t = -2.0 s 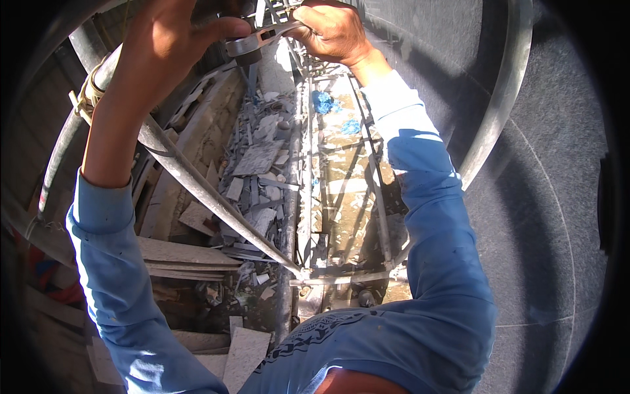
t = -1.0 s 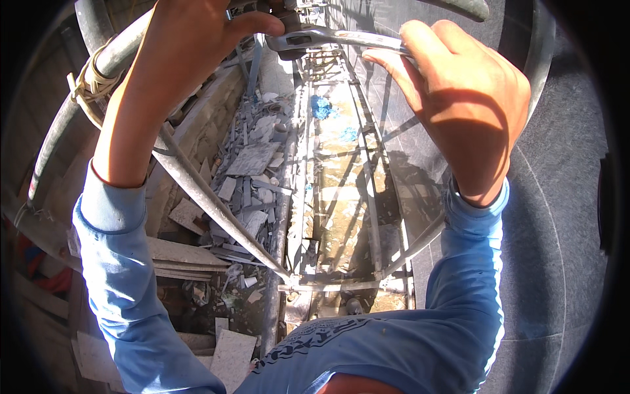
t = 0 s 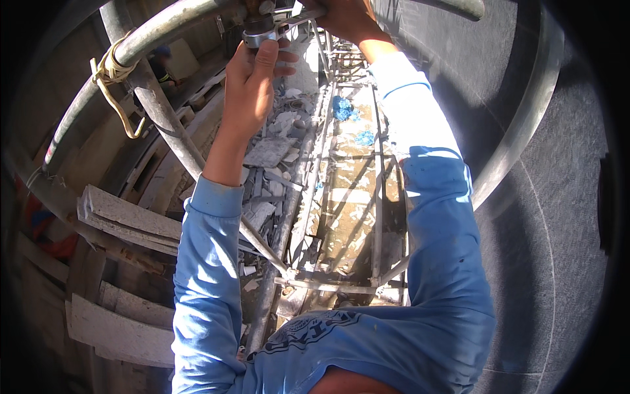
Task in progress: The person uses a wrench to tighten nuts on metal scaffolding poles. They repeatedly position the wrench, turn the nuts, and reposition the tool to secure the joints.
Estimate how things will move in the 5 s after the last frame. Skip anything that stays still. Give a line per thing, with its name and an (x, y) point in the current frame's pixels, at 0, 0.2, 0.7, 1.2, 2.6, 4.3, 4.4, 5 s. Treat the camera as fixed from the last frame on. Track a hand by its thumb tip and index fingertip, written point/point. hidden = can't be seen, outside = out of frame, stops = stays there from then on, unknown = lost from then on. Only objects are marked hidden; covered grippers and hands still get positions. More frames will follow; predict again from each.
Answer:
silver ratchet wrench: (279, 26) (292, 33) (301, 55) (323, 50) (386, 115) (377, 101) (381, 93) (395, 100)
scaffold clamp nut: hidden hidden (259, 25) (261, 21) (266, 24) (275, 16) stops
left hand: (271, 43)/(281, 40) (288, 53)/(286, 59) (240, 64)/(260, 52) (272, 19)/(276, 25) (291, 19)/(281, 21) (283, 20)/(298, 26) (260, 14)/(288, 12) (263, 15)/(291, 16)
right hand: (316, 1)/outside (343, 8)/(345, 1) (360, 31)/(374, 34) (398, 45)/(395, 38) (429, 104)/(445, 115) (415, 84)/(439, 97) (420, 77)/(444, 90) (436, 82)/(461, 98)

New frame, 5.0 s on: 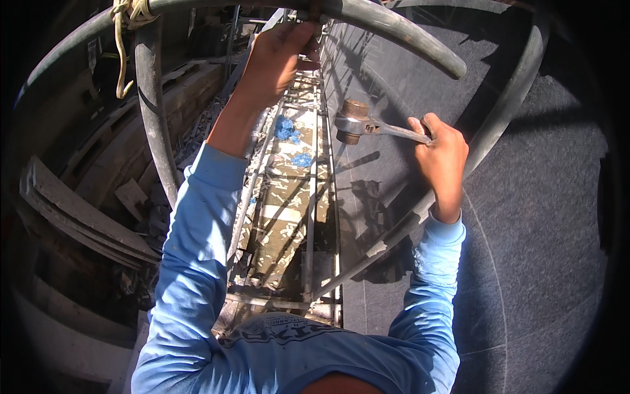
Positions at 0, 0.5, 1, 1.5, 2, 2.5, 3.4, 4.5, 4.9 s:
silver ratchet wrench: (377, 127) (362, 74) (378, 75) (364, 80) (370, 82) (371, 85) (350, 63) (328, 54) (334, 52)
left hand: (311, 27)/(322, 35) (304, 26)/(315, 33) (341, 41)/(306, 28) (331, 30)/(313, 32) (327, 27)/(311, 27) (325, 29)/(310, 30) (279, 19)/(303, 33) (293, 21)/(318, 10) (288, 46)/(316, 15)
right hand: (414, 120)/(430, 134) (418, 78)/(429, 86) (426, 82)/(434, 88) (419, 81)/(431, 89) (424, 84)/(438, 94) (428, 86)/(439, 95) (409, 66)/(422, 74) (391, 66)/(395, 68) (402, 56)/(396, 57)

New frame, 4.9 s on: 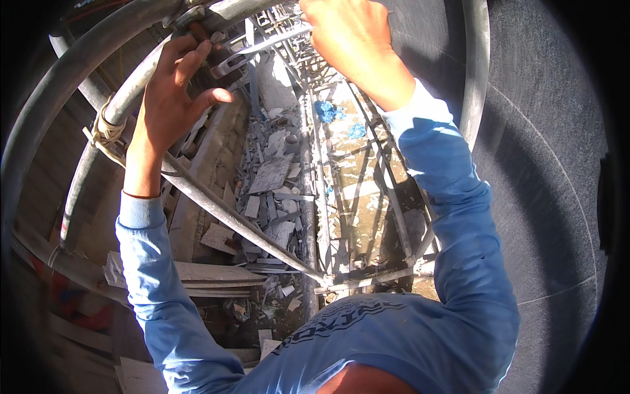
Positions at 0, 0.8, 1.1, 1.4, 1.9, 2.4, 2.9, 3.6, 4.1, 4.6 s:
silver ratchet wrench: (251, 51) (241, 49) (228, 57) (231, 58) (254, 44) (245, 47) (231, 55) (228, 60) (222, 65) (223, 63)
left hand: (214, 77)/(203, 45) (223, 85)/(207, 43) (219, 88)/(207, 43) (216, 87)/(204, 47) (219, 86)/(209, 41) (209, 54)/(208, 38) (221, 83)/(206, 44) (206, 50)/(208, 38) (212, 58)/(204, 41) (220, 81)/(201, 41)
right hand: (305, 5)/(307, 8) (294, 11)/(297, 16) (246, 28)/(250, 26) (251, 31)/(253, 33) (318, 29)/(306, 20) (234, 57)/(234, 37) (229, 61)/(220, 46) (232, 54)/(220, 49) (228, 63)/(209, 60) (232, 60)/(219, 57)

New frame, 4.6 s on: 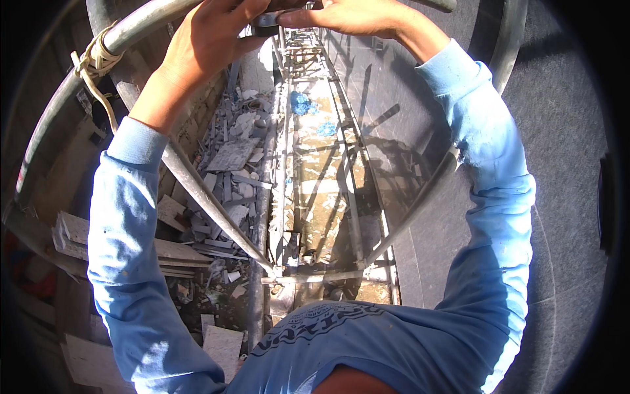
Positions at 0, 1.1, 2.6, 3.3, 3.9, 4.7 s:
silver ratchet wrench: (273, 19) (301, 28) (310, 20) (311, 25) (290, 17) (297, 20)
left hand: (259, 36)/outside (253, 29)/outside (265, 38)/(281, 2) (266, 42)/outside (257, 42)/outside (256, 46)/outside
right hand: (288, 19)/(268, 12) (330, 104)/(343, 92) (368, 12)/(378, 19) (392, 39)/(397, 40) outside (338, 5)/outside

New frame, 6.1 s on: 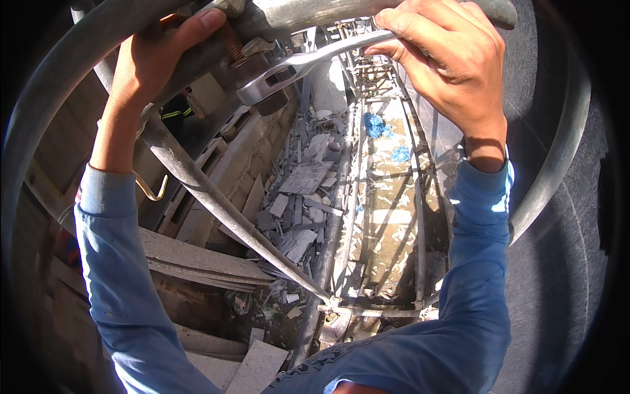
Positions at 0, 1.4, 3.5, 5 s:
silver ratchet wrench: (300, 65) (337, 75) (288, 71) (319, 60)
left hand: (199, 22)/(183, 1) (243, 16)/outside (239, 5)/outside (243, 8)/outside
right hand: (392, 43)/(380, 18) (397, 38)/(413, 43) (220, 80)/(209, 92) (434, 65)/(442, 54)

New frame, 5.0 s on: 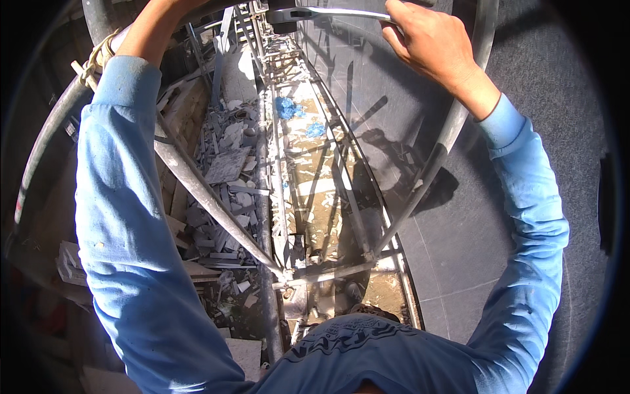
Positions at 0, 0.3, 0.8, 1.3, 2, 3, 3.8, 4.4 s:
silver ratchet wrench: (315, 13) (306, 19) (258, 31) (240, 34) (283, 22) (284, 30) (306, 22) (288, 28)
right hand: (389, 21)/(394, 16) (342, 1)/(346, 3) (220, 19)/(215, 20) (177, 29)/(168, 39) (251, 12)/(251, 11) (278, 21)/(287, 12) (322, 27)/(344, 14) (279, 13)/(280, 6)

